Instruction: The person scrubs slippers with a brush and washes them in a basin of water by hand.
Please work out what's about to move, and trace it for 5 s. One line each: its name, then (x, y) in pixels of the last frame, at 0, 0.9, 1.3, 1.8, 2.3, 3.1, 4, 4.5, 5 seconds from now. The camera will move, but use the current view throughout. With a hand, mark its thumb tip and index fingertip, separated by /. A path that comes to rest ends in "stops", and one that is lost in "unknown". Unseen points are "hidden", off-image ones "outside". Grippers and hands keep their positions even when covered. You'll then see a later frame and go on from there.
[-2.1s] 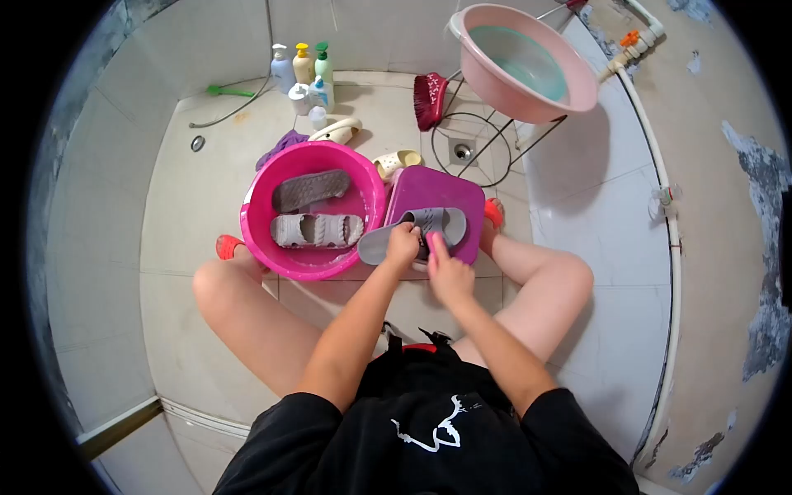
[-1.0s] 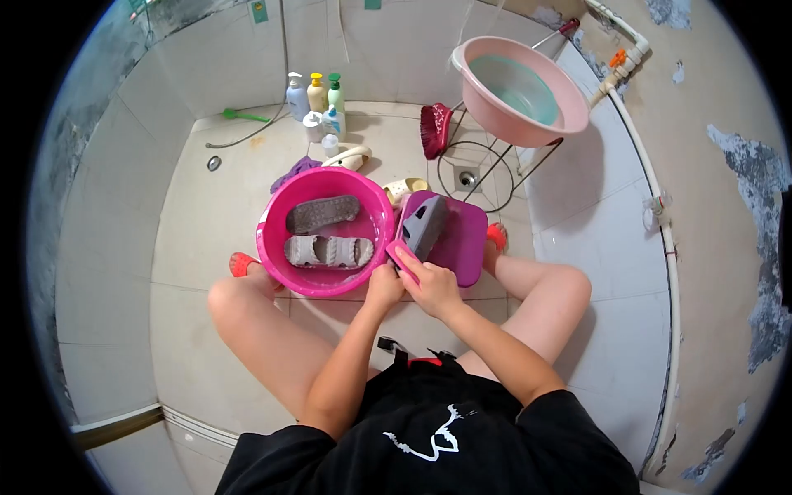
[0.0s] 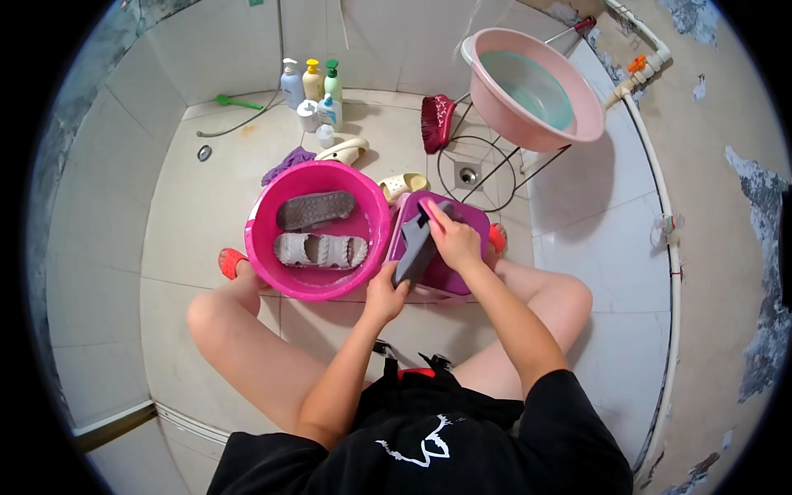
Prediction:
pink scrub brush: (431, 213) (436, 205) (430, 205) (426, 240) (456, 213) (437, 206) (434, 241) (467, 220) (447, 253)
left hand: (405, 281)/(397, 264) (396, 271)/(387, 249) (394, 272)/(386, 253) (398, 271)/(390, 253) (400, 269)/(392, 249) (398, 269)/(390, 249) (396, 271)/(391, 252) (431, 277)/(432, 280) (397, 227)/(367, 205)
right hand: (429, 226)/(429, 202) (431, 211)/(437, 198) (424, 211)/(429, 197) (427, 252)/(427, 226) (454, 223)/(459, 202) (438, 212)/(441, 202) (428, 252)/(437, 231) (465, 226)/(477, 215) (443, 260)/(457, 244)

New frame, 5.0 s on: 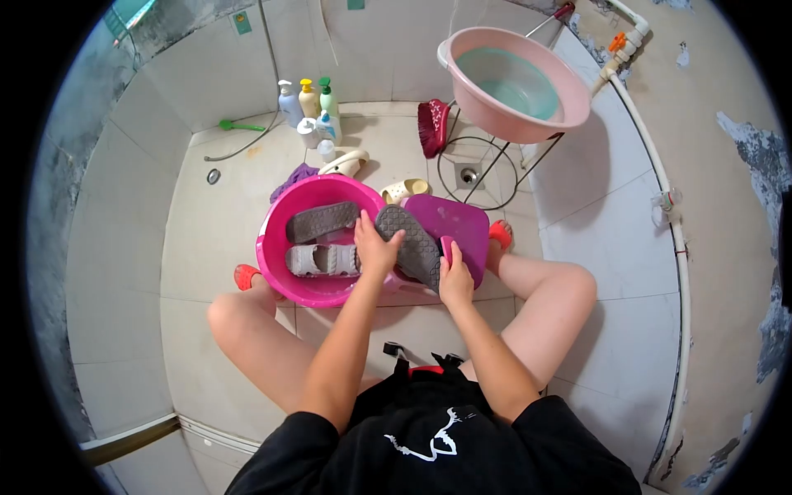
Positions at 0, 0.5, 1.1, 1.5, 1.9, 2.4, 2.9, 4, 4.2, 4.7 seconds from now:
gray slide slipper: (412, 247) (408, 259) (407, 264) (408, 262) (410, 263) (409, 265) (377, 246) (337, 234) (336, 231) (336, 245)
pink scrub brush: (447, 251) (416, 255) (441, 221) (420, 262) (424, 266) (447, 228) (434, 214) (388, 225) stops
left hand: (396, 231)/(365, 213) (399, 277)/(389, 266) (398, 280)/(391, 271) (396, 280)/(390, 271) (397, 280)/(390, 272) (400, 283)/(394, 275) (370, 266)/(364, 259) (333, 235)/(333, 221) (333, 226)/(336, 222) (344, 255)/(342, 243)
right hand: (443, 259)/(457, 242) (418, 268)/(415, 244) (433, 236)/(438, 215) (423, 270)/(425, 244) (422, 277)/(426, 253) (444, 237)/(449, 223) (431, 220)/(438, 200) (386, 236)/(396, 210) stops

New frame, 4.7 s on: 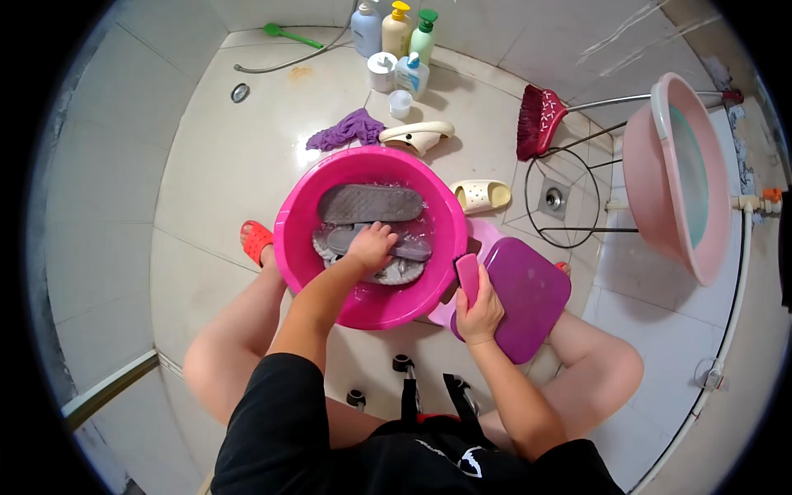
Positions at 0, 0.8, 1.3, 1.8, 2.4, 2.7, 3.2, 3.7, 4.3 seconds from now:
pink scrub brush: (468, 277) (464, 279) (464, 277) (411, 227) (408, 215) (398, 215) (418, 223) hidden hidden
left hand: (387, 260)/(390, 243) (393, 250)/(390, 229) (396, 245)/(399, 227) (393, 275)/(376, 234) (401, 260)/(376, 225) (400, 262)/(375, 225) (394, 284)/(374, 234) (399, 284)/(376, 237) (397, 277)/(371, 225)
right hand: (459, 289)/(485, 265) (456, 290)/(481, 266) (456, 290)/(481, 266) (406, 240)/(424, 226) (401, 209)/(412, 208) (397, 219)/(406, 209) (410, 231)/(413, 221) (380, 227)/(391, 209) (396, 209)/(411, 205)

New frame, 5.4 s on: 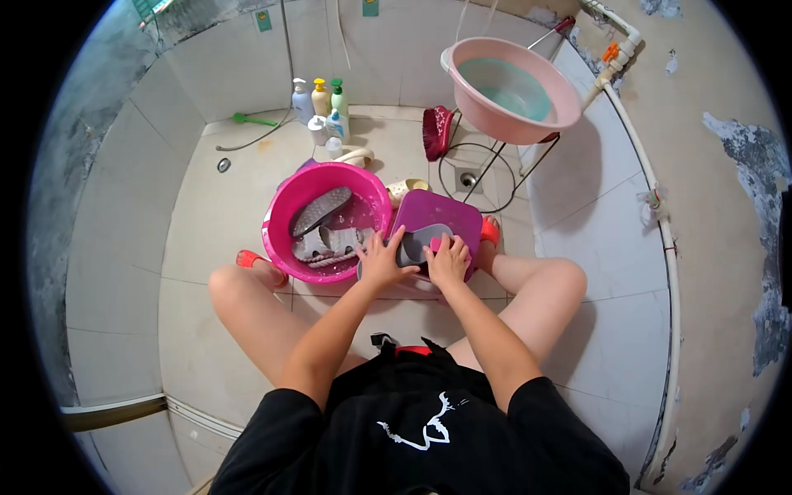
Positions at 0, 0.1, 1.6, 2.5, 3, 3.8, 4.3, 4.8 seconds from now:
pink scrub brush: (437, 245) (436, 245) (410, 238) (417, 231) (415, 240) (421, 245) (433, 246) (448, 232)
left hand: (413, 272)/(397, 226) (414, 270)/(395, 227) (397, 238)/(387, 224) (393, 235)/(385, 221) (397, 235)/(387, 222) (401, 239)/(389, 224) (402, 239)/(390, 225) (421, 253)/(423, 232)
right hand: (426, 250)/(447, 235) (425, 252)/(447, 234) (412, 253)/(407, 232) (418, 241)/(416, 227) (419, 247)/(418, 233) (423, 254)/(421, 240) (428, 258)/(431, 241) (437, 243)/(443, 226)

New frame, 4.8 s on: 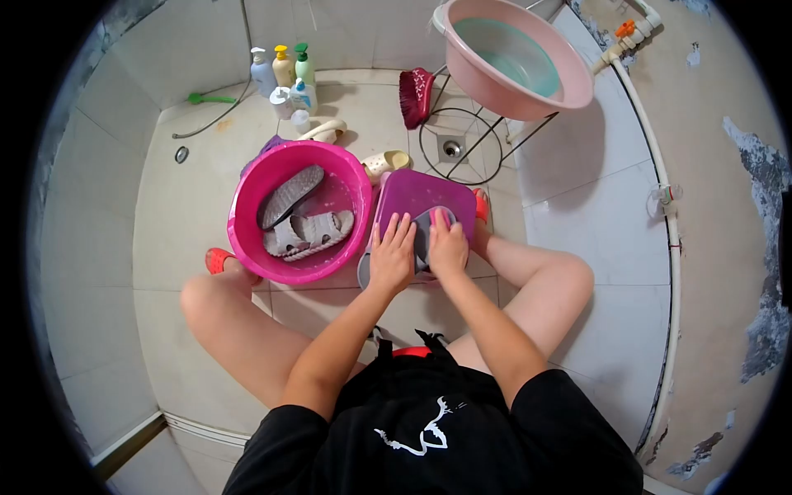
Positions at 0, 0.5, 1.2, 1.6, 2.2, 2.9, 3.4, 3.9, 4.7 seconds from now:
gray slide slipper: (415, 245) (418, 244) (416, 244) (418, 241) (407, 233) (398, 224) (399, 223) (397, 221) hidden
pink scrub brush: (441, 220) (438, 220) (444, 221) (453, 213) (445, 233) (441, 253) (438, 222) (443, 224) (450, 232)
left hand: (411, 248)/(412, 224) (419, 255)/(415, 227) (419, 256)/(416, 227) (421, 254)/(419, 226) (404, 259)/(416, 222) (409, 232)/(409, 203) stops
right hand: (428, 233)/(434, 213) (436, 230)/(437, 211) (438, 229)/(443, 209) (444, 220)/(454, 202) (435, 242)/(444, 222) (433, 267)/(440, 241) (429, 234)/(437, 208) (436, 238)/(442, 213) (442, 242)/(448, 218)

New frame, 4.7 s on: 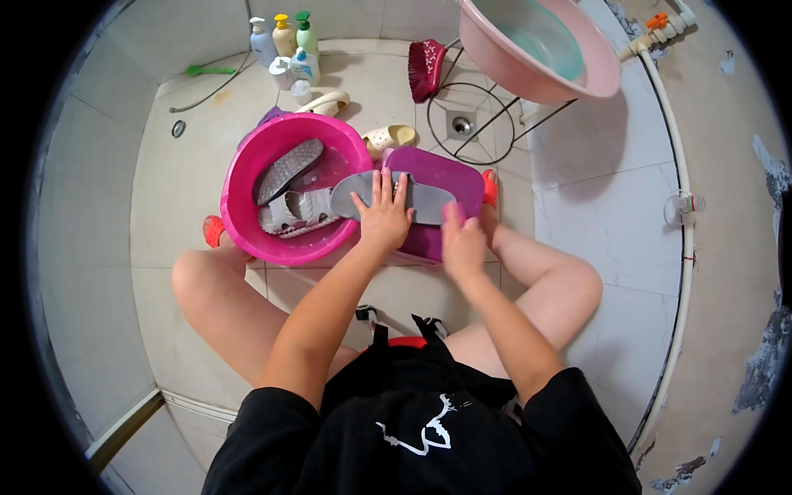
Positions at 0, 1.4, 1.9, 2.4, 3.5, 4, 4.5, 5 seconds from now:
gray slide slipper: hidden hidden hidden hidden (401, 206) (398, 209) (403, 212) (417, 210)
pink scrub brush: (453, 218) (463, 203) (455, 206) (452, 213) (476, 200) (386, 211) (406, 178) (370, 232)
right hand: (444, 228)/(452, 203) (457, 218)/(458, 191) (447, 224)/(448, 198) (449, 230)/(447, 205) (469, 205)/(487, 182) (384, 224)/(384, 202) (399, 186)/(406, 167) (367, 240)/(374, 228)

